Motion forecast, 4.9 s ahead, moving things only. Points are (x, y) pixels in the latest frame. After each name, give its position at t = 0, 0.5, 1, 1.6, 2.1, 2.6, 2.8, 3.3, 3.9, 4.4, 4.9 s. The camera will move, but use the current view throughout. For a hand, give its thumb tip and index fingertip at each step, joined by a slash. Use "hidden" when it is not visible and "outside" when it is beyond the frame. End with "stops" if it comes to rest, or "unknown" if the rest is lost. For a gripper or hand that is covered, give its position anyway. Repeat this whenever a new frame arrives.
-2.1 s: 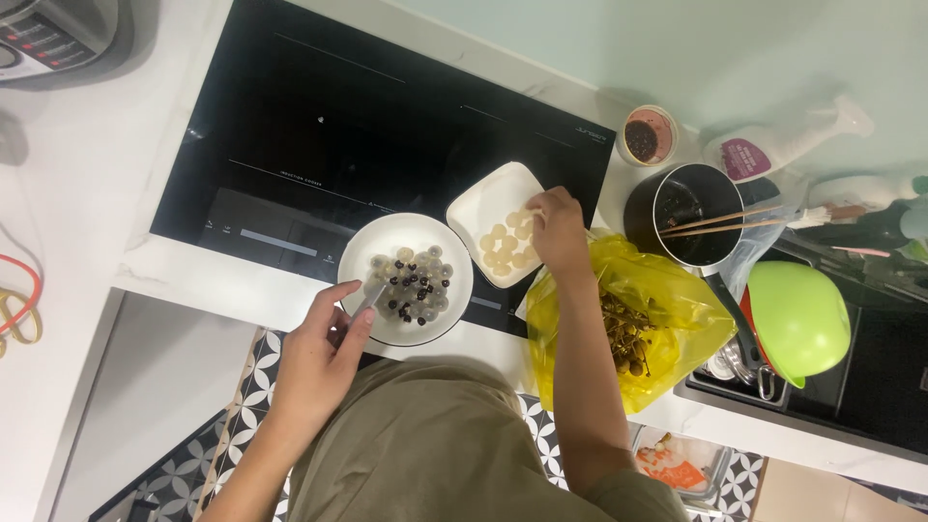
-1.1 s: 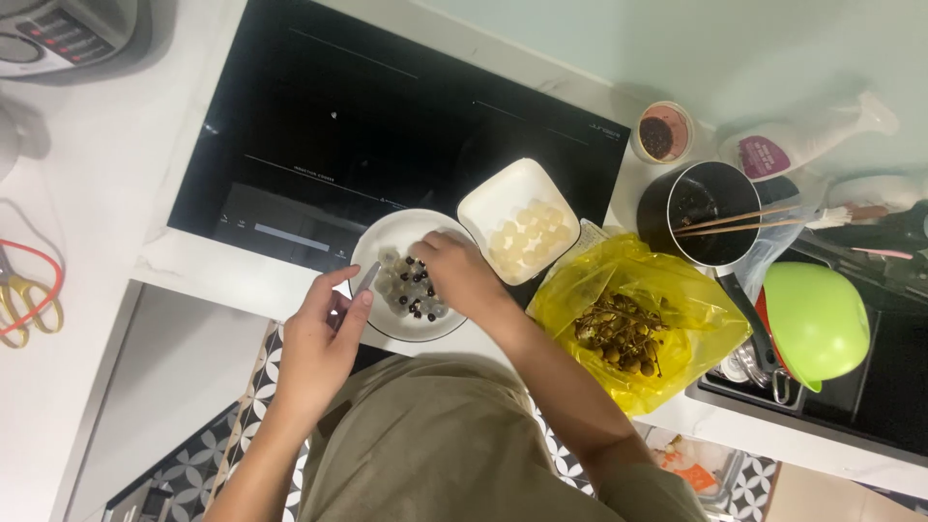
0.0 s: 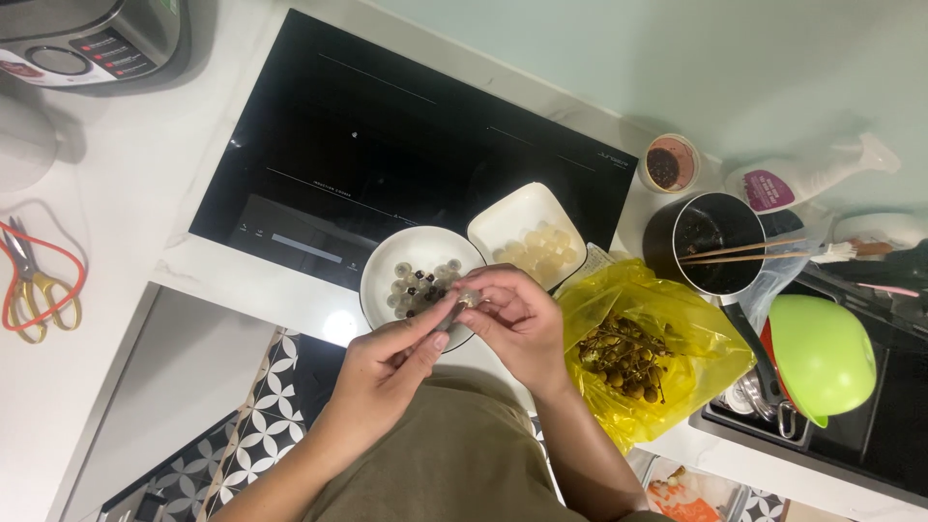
small paring knife: (447, 319) (449, 326) (448, 314) (459, 320) (458, 311) (462, 318) (468, 319) (468, 310) (465, 319) (470, 310) (463, 315)
peeled longan: (470, 297) (468, 301) (468, 292) (479, 299) (479, 287) (482, 292) stops
left hand: (444, 347)/(455, 302) (447, 355)/(457, 301) (448, 337)/(457, 289) (456, 347)/(469, 295) (455, 332)/(468, 281) (464, 342)/(473, 282) (469, 346)/(480, 292) (469, 337)/(476, 283) stops
right hand: (461, 320)/(468, 284) (467, 324)/(466, 287) (463, 313)/(481, 265) (475, 318)/(475, 281) (472, 304)/(488, 270) (481, 314)/(480, 270) (485, 315)/(485, 275) (478, 302)/(482, 271) (484, 314)/(484, 275) (477, 303)/(484, 276) (483, 309)/(490, 276)

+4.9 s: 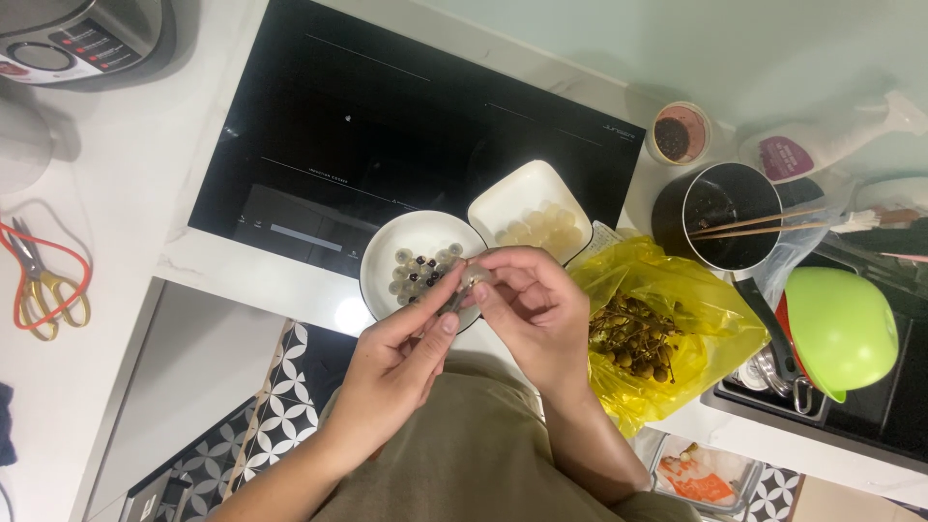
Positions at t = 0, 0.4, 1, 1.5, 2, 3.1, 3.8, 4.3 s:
small paring knife: (454, 303) (458, 307) (451, 295) (457, 300) (442, 293) (389, 295) (423, 301) (426, 304)
peeled longan: (477, 278) (482, 283) (474, 269) (476, 277) (462, 273) (413, 281) (437, 266) (447, 267)
left hand: (455, 327)/(463, 269) (459, 335)/(469, 280) (452, 318)/(460, 262) (455, 324)/(467, 276) (443, 314)/(449, 257) (396, 298)/(407, 259) (421, 316)/(431, 287) (423, 319)/(440, 274)
right hand: (474, 296)/(481, 262) (479, 300)/(476, 268) (470, 287)/(491, 247) (475, 297)/(476, 260) (464, 290)/(473, 244) (433, 278)/(427, 269) (451, 270)/(445, 246) (458, 280)/(447, 252)

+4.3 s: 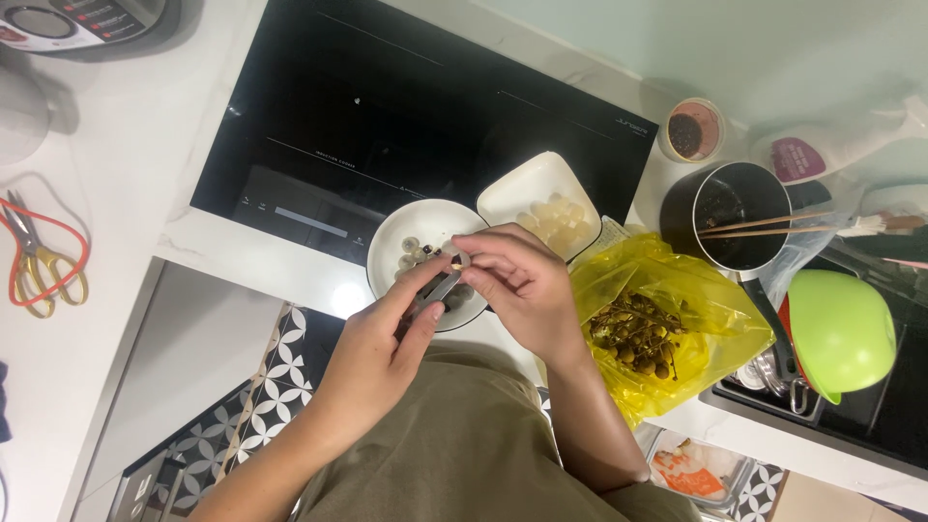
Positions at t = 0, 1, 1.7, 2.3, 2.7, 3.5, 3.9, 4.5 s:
small paring knife: (435, 293) (438, 299) (402, 291) (366, 269) (388, 268) (391, 275) (395, 280) (407, 267)
peeled longan: (457, 257) (457, 275) (553, 195) hidden hidden hidden hidden hidden
left hand: (432, 308)/(449, 263) (429, 309)/(445, 273) (399, 305)/(378, 260) (360, 269)/(363, 250) (394, 278)/(398, 258) (389, 298)/(408, 250) (394, 302)/(419, 249) (401, 294)/(418, 247)
right hand: (467, 269)/(457, 241) (465, 269)/(448, 250) (547, 205)/(546, 181) (411, 252)/(408, 232) (421, 256)/(422, 236) (427, 281)/(427, 250) (429, 281)/(430, 244) (423, 267)/(431, 242)

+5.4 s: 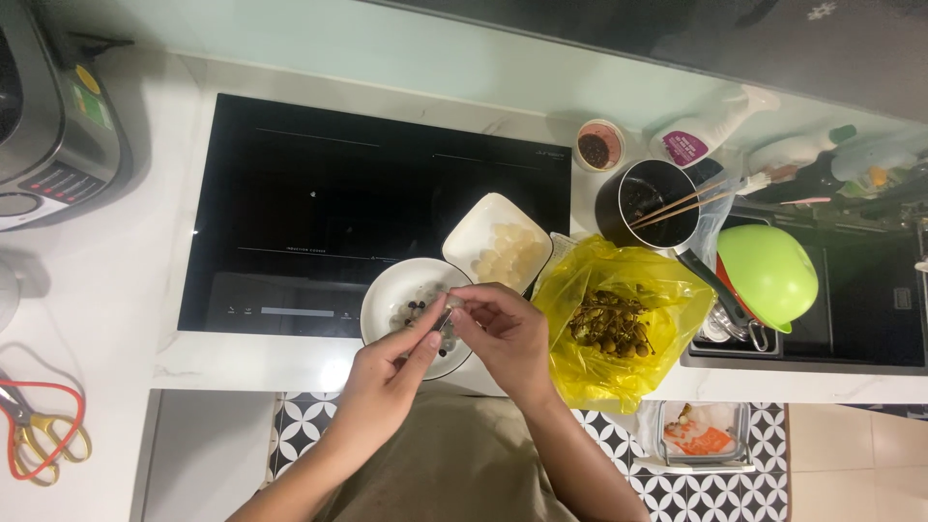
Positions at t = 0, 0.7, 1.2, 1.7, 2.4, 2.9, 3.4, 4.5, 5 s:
small paring knife: (439, 323) (436, 323) (442, 323) (443, 318) (445, 327) (441, 317) (410, 320) (376, 322) (364, 322)
peeled longan: (454, 302) (457, 303) (459, 302) (460, 300) (464, 308) (461, 301) (438, 311) (408, 316) (478, 250)
left hand: (439, 347)/(446, 303) (436, 342)/(447, 292) (442, 348)/(450, 298) (442, 338)/(451, 294) (445, 351)/(455, 304) (438, 332)/(451, 290) (417, 333)/(431, 291) (376, 334)/(379, 313) (365, 332)/(368, 315)
right hand: (454, 320)/(453, 294) (458, 318)/(456, 289) (459, 318)/(458, 292) (457, 317)/(467, 290) (464, 321)/(463, 298) (457, 321)/(466, 289) (450, 304)/(442, 296) (418, 317)/(411, 306) (476, 259)/(470, 241)

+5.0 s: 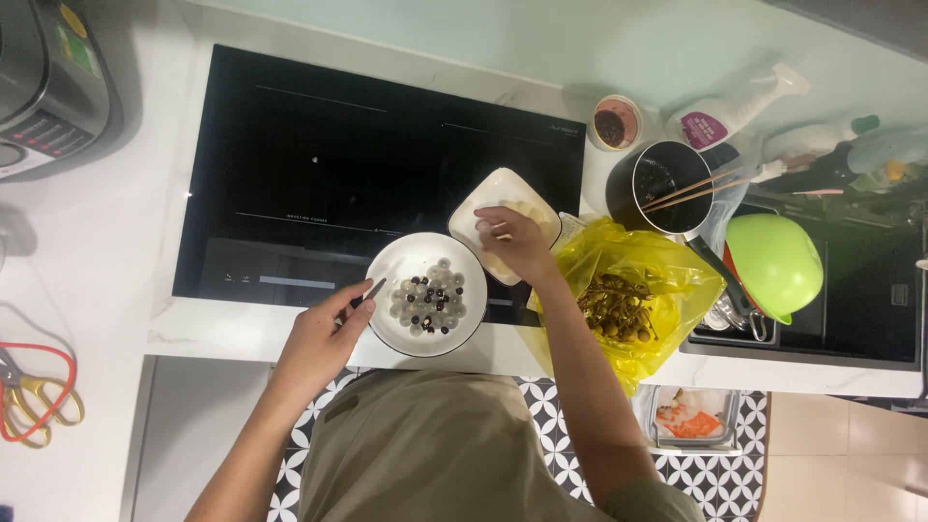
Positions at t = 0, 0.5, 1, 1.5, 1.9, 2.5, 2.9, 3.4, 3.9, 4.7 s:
small paring knife: (367, 296) (369, 292) (387, 284) (429, 301) (438, 311) (455, 297) (452, 305) (463, 303) (463, 293) (469, 301)
peeled longan: hidden hidden (409, 278) (451, 281) (457, 284) (466, 278) (474, 282) (481, 277) (479, 272) (484, 283)
left hand: (369, 306)/(372, 289) (366, 304)/(370, 287) (382, 297)/(392, 283) (430, 322)/(438, 274) (442, 333)/(449, 280) (458, 320)/(461, 273) (452, 327)/(459, 278) (462, 328)/(469, 278) (461, 315)/(469, 269) (466, 329)/(472, 276)
right hand: (482, 235)/(477, 216) (481, 239)/(470, 227) (404, 298)/(404, 275) (446, 304)/(452, 271) (459, 302)/(460, 274) (461, 300)/(470, 279) (473, 302)/(472, 265) (482, 294)/(477, 264) (481, 291)/(482, 257) (477, 300)/(477, 270)

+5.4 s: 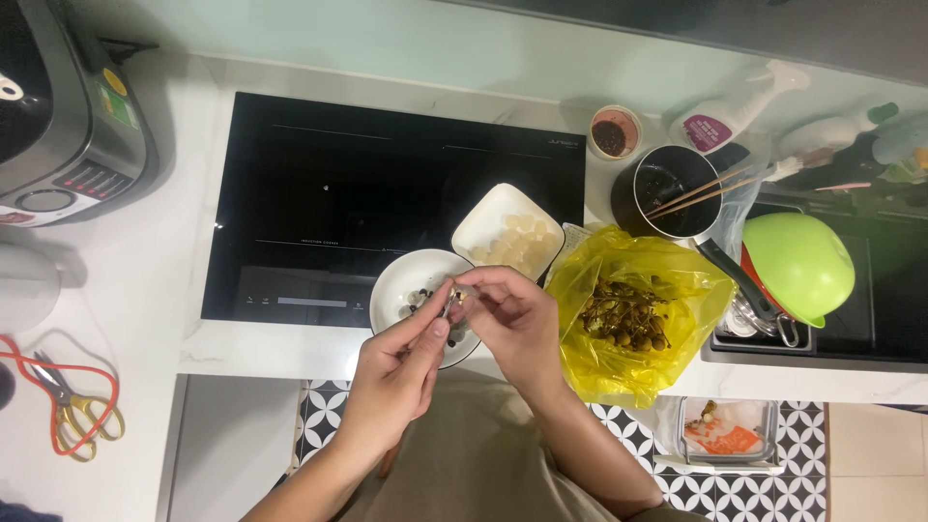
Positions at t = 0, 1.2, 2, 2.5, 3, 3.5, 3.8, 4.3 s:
small paring knife: (445, 309) (452, 314) (382, 328) (372, 328) (371, 334) (367, 318) (378, 320) (418, 325)
peeled longan: (464, 296) (469, 300) (406, 312) (462, 252) hidden hidden hidden hidden
peeled longan: hidden hidden hidden hidden hidden hidden (414, 297) (439, 303)
left hand: (441, 329)/(452, 287) (450, 340)/(455, 292) (390, 343)/(401, 298) (376, 343)/(377, 310) (366, 347)/(368, 331) (362, 334)/(368, 317) (371, 335)/(381, 317) (418, 339)/(425, 299)
right hand: (463, 309)/(458, 283) (466, 313)/(460, 288) (421, 310)/(408, 302) (459, 255)/(464, 233) (479, 249)/(465, 239) (420, 303)/(412, 297) (412, 306)/(404, 285) (441, 315)/(440, 288)

